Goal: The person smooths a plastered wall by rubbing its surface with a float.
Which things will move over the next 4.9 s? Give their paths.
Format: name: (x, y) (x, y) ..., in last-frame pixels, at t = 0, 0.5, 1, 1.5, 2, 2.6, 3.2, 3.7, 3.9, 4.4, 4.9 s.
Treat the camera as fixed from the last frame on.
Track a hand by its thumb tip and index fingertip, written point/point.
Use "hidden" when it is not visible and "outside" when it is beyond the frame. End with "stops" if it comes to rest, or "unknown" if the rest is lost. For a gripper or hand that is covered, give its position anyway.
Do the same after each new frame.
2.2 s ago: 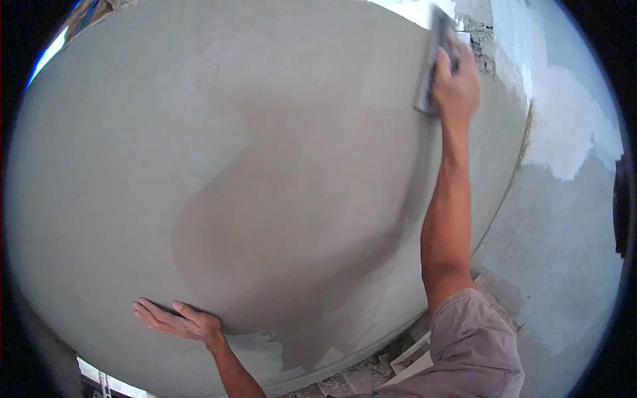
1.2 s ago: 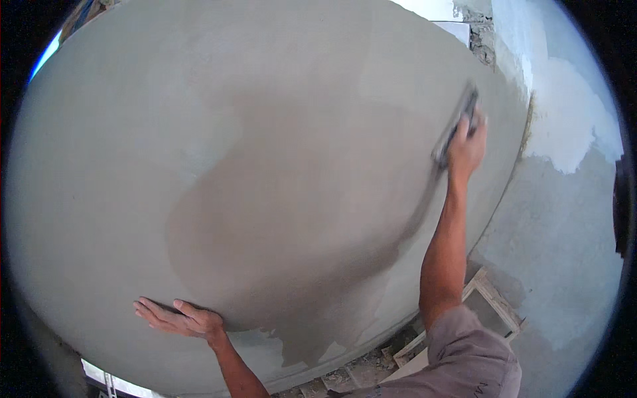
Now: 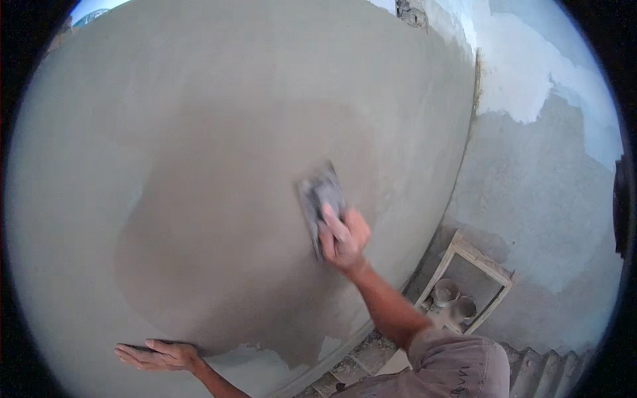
gray rectangular plastering float: (322, 209) (404, 66) (349, 89) (388, 176) (404, 67) (351, 16) (319, 84) (392, 168) (310, 113) (387, 168) (408, 55)
right hand: (332, 217)/(330, 195) (411, 62)/(419, 49) (358, 102)/(359, 76) (395, 159)/(404, 144) (408, 66)/(415, 54) (355, 9)/outside (339, 104)/(335, 74) (395, 161)/(406, 142) (329, 133)/(320, 100) (389, 160)/(401, 139) (412, 54)/(420, 39)

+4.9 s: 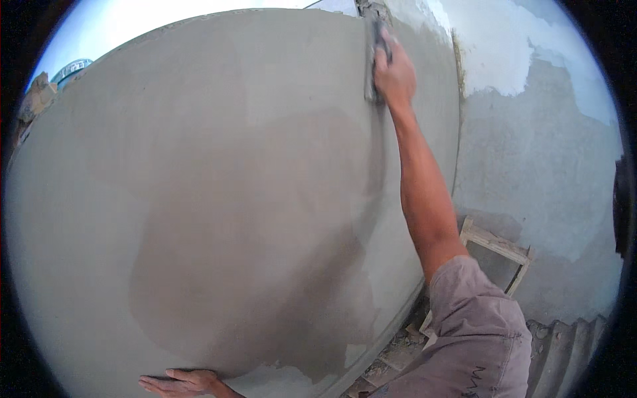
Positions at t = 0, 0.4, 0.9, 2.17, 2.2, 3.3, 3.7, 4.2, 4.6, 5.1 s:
gray rectangular plastering float: (376, 54) (311, 106) (375, 174) (377, 199) (366, 203) (392, 120) (281, 22) (373, 178) (345, 79) (296, 71)
right hand: (380, 51)/(385, 34) (323, 117)/(319, 85) (376, 166)/(386, 145) (381, 187)/(391, 166) (372, 189)/(379, 168) (397, 114)/(406, 98) (291, 25)/outside (376, 166)/(385, 146) (348, 76)/(350, 47) (309, 82)/(304, 48)

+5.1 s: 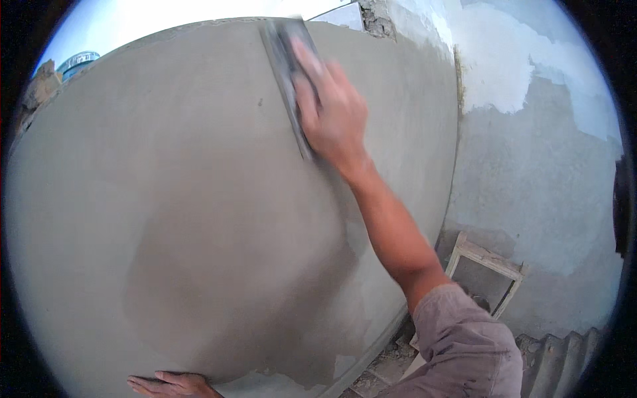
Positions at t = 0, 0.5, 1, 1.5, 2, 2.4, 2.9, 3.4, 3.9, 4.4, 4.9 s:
gray rectangular plastering float: (299, 84) (366, 194) (362, 138) (212, 123) (369, 256) (222, 64) (367, 249) (153, 109) (363, 255) (141, 172) (342, 240)
right hand: (311, 96)/(308, 62) (368, 185)/(376, 159) (365, 139)/(370, 112) (246, 150)/(217, 113) (373, 248)/(382, 232) (238, 58)/(239, 18) (370, 243)/(380, 226) (168, 102)/(162, 58) (365, 254)/(375, 238) (170, 198)/(130, 171) (344, 247)/(349, 227)

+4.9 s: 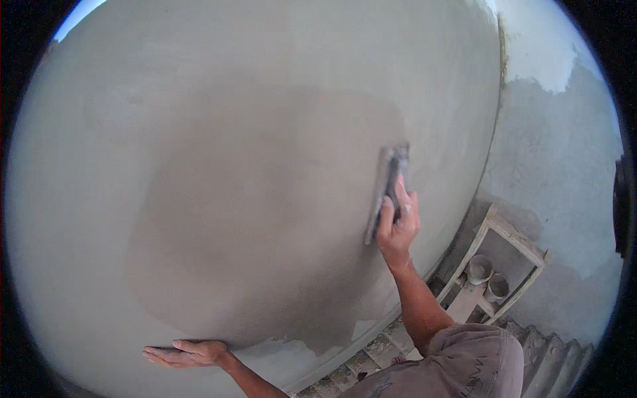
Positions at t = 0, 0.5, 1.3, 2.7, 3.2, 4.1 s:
gray rectangular plastering float: (388, 194) (317, 145) (444, 135) (417, 72) (383, 54) outside
right hand: (389, 202)/(397, 181) (349, 187)/(337, 165) (445, 135)/(455, 121) (423, 77)/(430, 52) (392, 66)/(397, 32) (364, 7)/outside

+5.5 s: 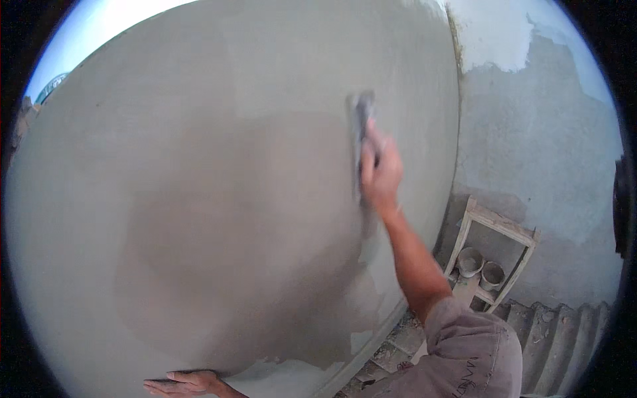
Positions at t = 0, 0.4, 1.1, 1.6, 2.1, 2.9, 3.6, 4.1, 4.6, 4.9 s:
gray rectangular plastering float: (364, 145) (337, 182) (271, 76) (409, 110) (389, 100) (378, 173) (326, 251) (324, 250) (316, 266) (327, 297)
right hand: (371, 154)/(373, 131) (355, 176)/(352, 150) (290, 89)/(273, 56) (413, 100)/(421, 89) (392, 103)/(398, 86) (381, 177)/(390, 159) (334, 264)/(341, 242) (328, 258)/(337, 233) (318, 276)/(327, 253) (328, 300)/(339, 284)

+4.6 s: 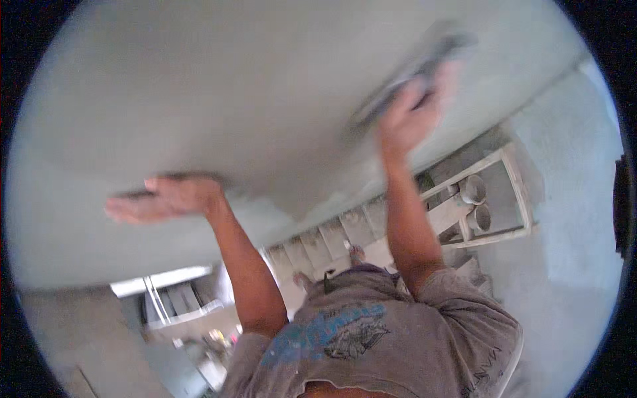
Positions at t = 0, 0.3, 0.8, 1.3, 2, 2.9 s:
gray rectangular plastering float: (414, 80) (393, 123) (388, 117) (370, 119) (442, 89) (396, 119)
left hand: (145, 178)/(109, 201) (132, 208)/(102, 224) (110, 219)/(89, 232) unknown
right hand: (408, 92)/(436, 75) (391, 127)/(416, 116) (385, 121)/(411, 108) (376, 121)/(403, 106) (441, 98)/(460, 90) (397, 113)/(424, 99)

